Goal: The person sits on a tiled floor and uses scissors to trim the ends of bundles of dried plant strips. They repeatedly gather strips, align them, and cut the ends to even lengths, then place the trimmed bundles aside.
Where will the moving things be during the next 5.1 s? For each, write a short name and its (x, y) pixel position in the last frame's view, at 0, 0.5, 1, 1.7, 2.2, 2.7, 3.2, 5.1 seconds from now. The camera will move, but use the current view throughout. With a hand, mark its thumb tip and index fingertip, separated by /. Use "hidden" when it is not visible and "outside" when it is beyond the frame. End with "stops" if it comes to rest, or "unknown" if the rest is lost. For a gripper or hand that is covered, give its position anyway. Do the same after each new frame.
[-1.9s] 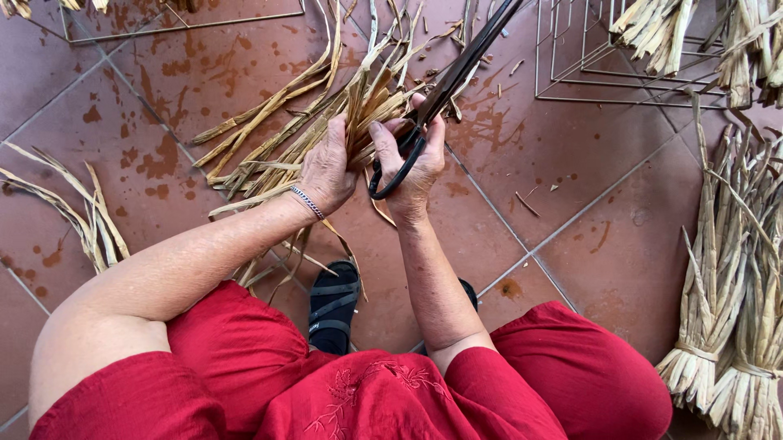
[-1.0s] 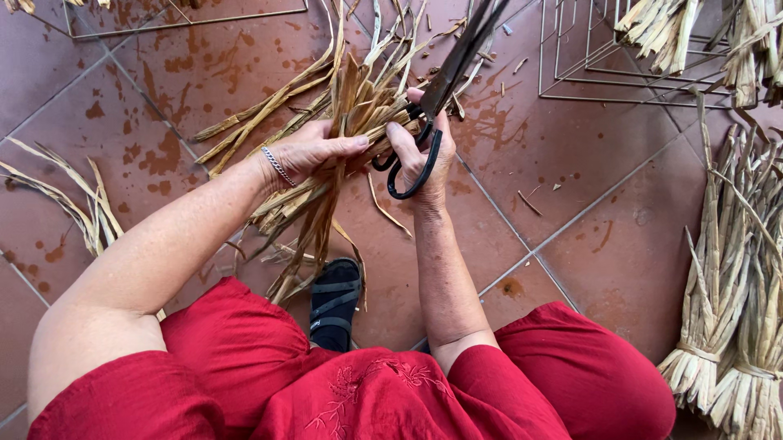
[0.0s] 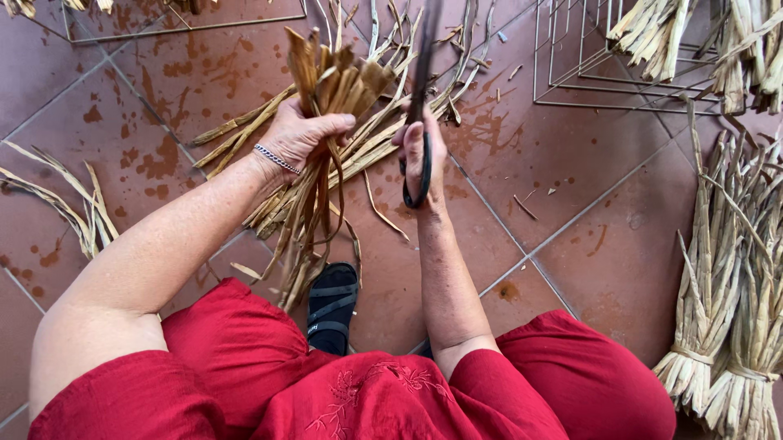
large black scissors: (417, 112) (383, 120) (384, 123) (368, 126) (375, 123) (402, 117) (479, 160) (473, 174)
thick bundle of dried plant strips: (318, 141) (315, 133) (316, 133) (312, 132) (321, 135) (323, 136) (334, 138) (379, 70)
left hand: (350, 120)/(348, 107) (343, 108)/(337, 93) (339, 101)/(336, 89) (328, 88)/(326, 78) (345, 100)/(347, 86) (350, 106)/(350, 94) (365, 124)/(363, 91) unknown
right hand: (412, 126)/(404, 104) (386, 140)/(373, 116) (382, 140)/(373, 129) (371, 142)/(357, 128) (374, 139)/(368, 123) (399, 129)/(386, 126) (466, 160)/(493, 145) (349, 106)/(347, 62)

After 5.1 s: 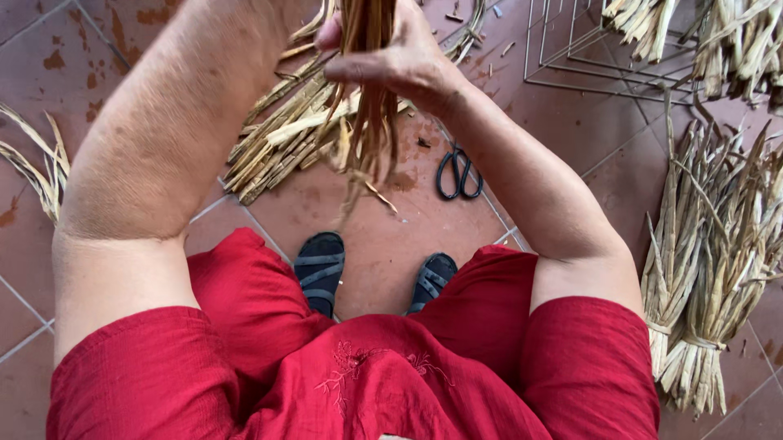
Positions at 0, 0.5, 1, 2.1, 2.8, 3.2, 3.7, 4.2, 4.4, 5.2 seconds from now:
large black scissors: (458, 156) (458, 156) (458, 156) (458, 156) (450, 163) (457, 163) (480, 100) (459, 66) (463, 68) (434, 94)
thick bundle of dried plant strips: (367, 43) (353, 31) (253, 35) (323, 86) (301, 90) (297, 91) (283, 79) (292, 87) (291, 88) (266, 84)
right hand: (334, 79)/(333, 32) (356, 93)/(347, 61) (354, 59)/(368, 46) unknown

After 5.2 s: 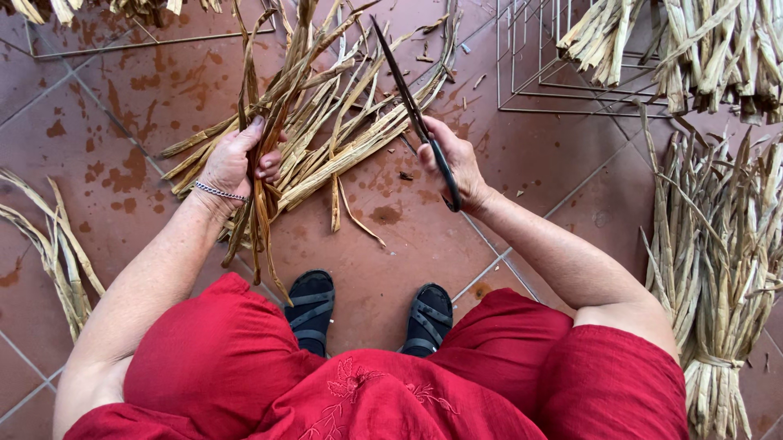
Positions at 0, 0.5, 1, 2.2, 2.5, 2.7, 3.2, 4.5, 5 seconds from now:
large black scissors: (421, 126) (408, 137) (415, 130) (404, 147) (403, 136) (402, 139) (423, 121) (397, 156) (400, 149)
thick bundle of dried plant strips: (266, 128) (268, 127) (266, 127) (284, 133) (301, 138) (302, 139) (299, 137) (279, 140) (279, 142)
left hand: (258, 117)/(281, 139) (267, 119)/(288, 137) (262, 118)/(282, 137) (294, 132)/(302, 127) (317, 150)/(317, 152) (316, 153)/(317, 146) (316, 150)/(314, 135) (295, 133)/(294, 134) (299, 139)/(296, 141)
right hand: (420, 144)/(418, 116) (413, 151)/(398, 141) (414, 148)/(411, 127) (409, 162)/(402, 132) (402, 156)/(404, 123) (398, 164)/(409, 133) (417, 148)/(427, 117) (404, 185)/(410, 146) (400, 175)/(410, 144)

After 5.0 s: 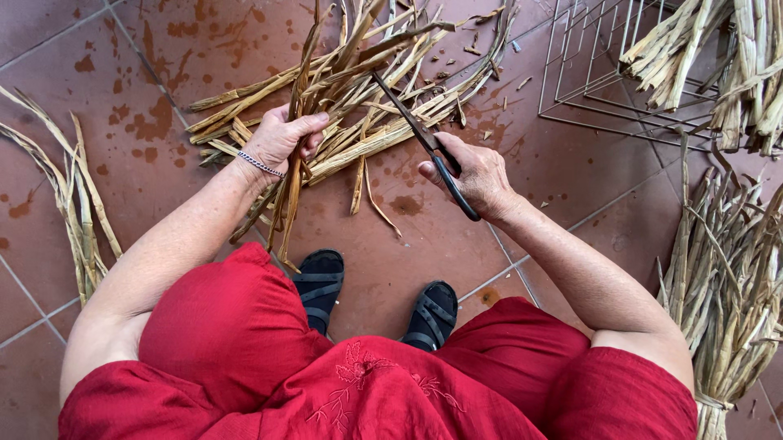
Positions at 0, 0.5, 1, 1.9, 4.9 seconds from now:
large black scissors: (429, 144) (430, 147) (429, 147) (427, 150) (492, 116)
thick bundle of dried plant strips: (303, 116) (298, 114) (298, 117) (294, 121) (96, 266)
left hand: (324, 117)/(320, 118) (317, 106)/(316, 105) (322, 116)/(317, 110) (315, 102)/(313, 113) (194, 217)/(100, 201)
right hand: (421, 170)/(436, 138) (424, 174)/(437, 138) (422, 169)/(434, 149) (423, 184)/(437, 147) (510, 134)/(514, 124)

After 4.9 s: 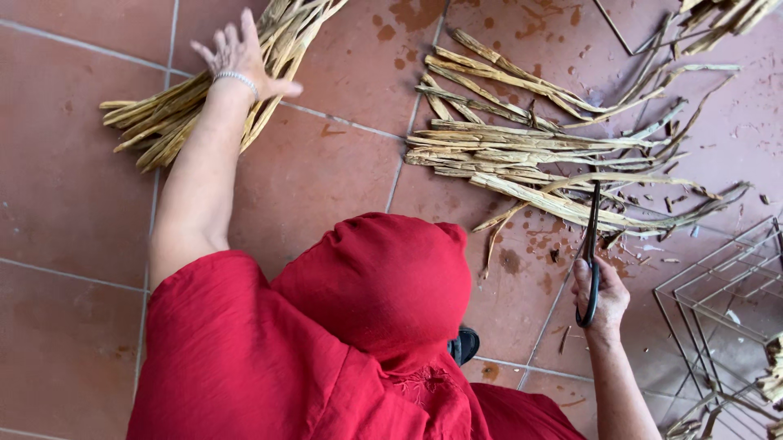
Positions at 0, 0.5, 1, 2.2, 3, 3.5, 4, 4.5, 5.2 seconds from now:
large black scissors: (590, 248) (590, 298) (533, 305) hidden (608, 373) stops
small bundle of dried plant strips: (520, 88) (520, 88) (520, 88) (589, 205) (575, 179) (576, 176) (561, 173) (562, 169) (553, 220)
left hand: (302, 84)/outside (303, 38)/outside (447, 128)/(479, 68) (544, 173)/(548, 175) (584, 121)/(573, 140) (584, 119)/(591, 126) (565, 128)/(570, 131) (592, 106)/(577, 104) (492, 191)/(498, 183)
right hand: (579, 263)/(585, 257) (576, 291)/(579, 290) (511, 309)/(532, 311) (621, 180)/(628, 159) (550, 177)/(534, 147) (536, 164)/(526, 150) (530, 153)/(517, 146) (505, 152)/(515, 134) (569, 224)/(597, 193)

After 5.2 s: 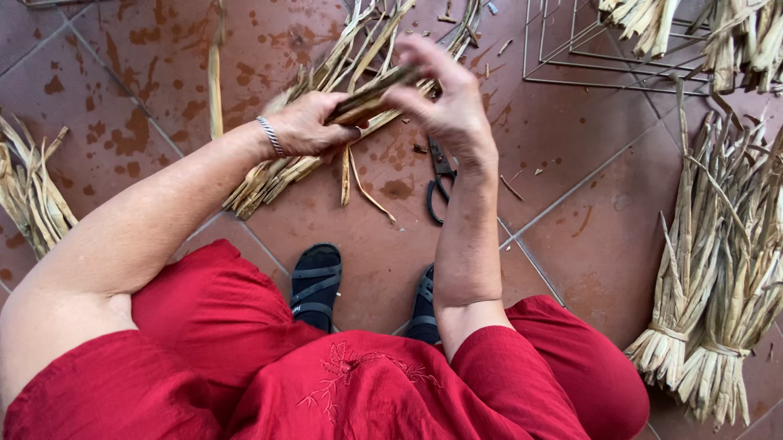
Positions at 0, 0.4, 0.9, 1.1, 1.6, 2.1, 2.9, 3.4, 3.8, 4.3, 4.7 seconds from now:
large black scissors: (439, 169) (439, 169) (443, 164) (441, 169) (458, 153) (390, 89) (381, 94) (381, 94) (368, 94) (351, 103) (360, 101)
small bundle of dried plant strips: (349, 110) (347, 112) (327, 91) (325, 86) (320, 78) (312, 78) (312, 85) (306, 88) stops
left hand: (360, 135)/(363, 125) (360, 125)/(365, 121) (339, 83)/(338, 77) (340, 75)/(338, 75) (330, 60)/(330, 64) (328, 53)/(326, 58) (331, 62)/(329, 66) (326, 60)/(324, 60) (311, 46)/(313, 50) (307, 46)/(315, 45) (319, 58)/(322, 58)
right hand: (396, 94)/(400, 51) (434, 52)/(396, 17) (438, 188)/(459, 163) (435, 189)/(462, 163) (443, 140)/(448, 151) (402, 103)/(377, 78) (379, 113)/(379, 86) (377, 109)/(371, 99) (380, 114)/(360, 92) (362, 121)/(343, 96) (366, 119)/(357, 87)

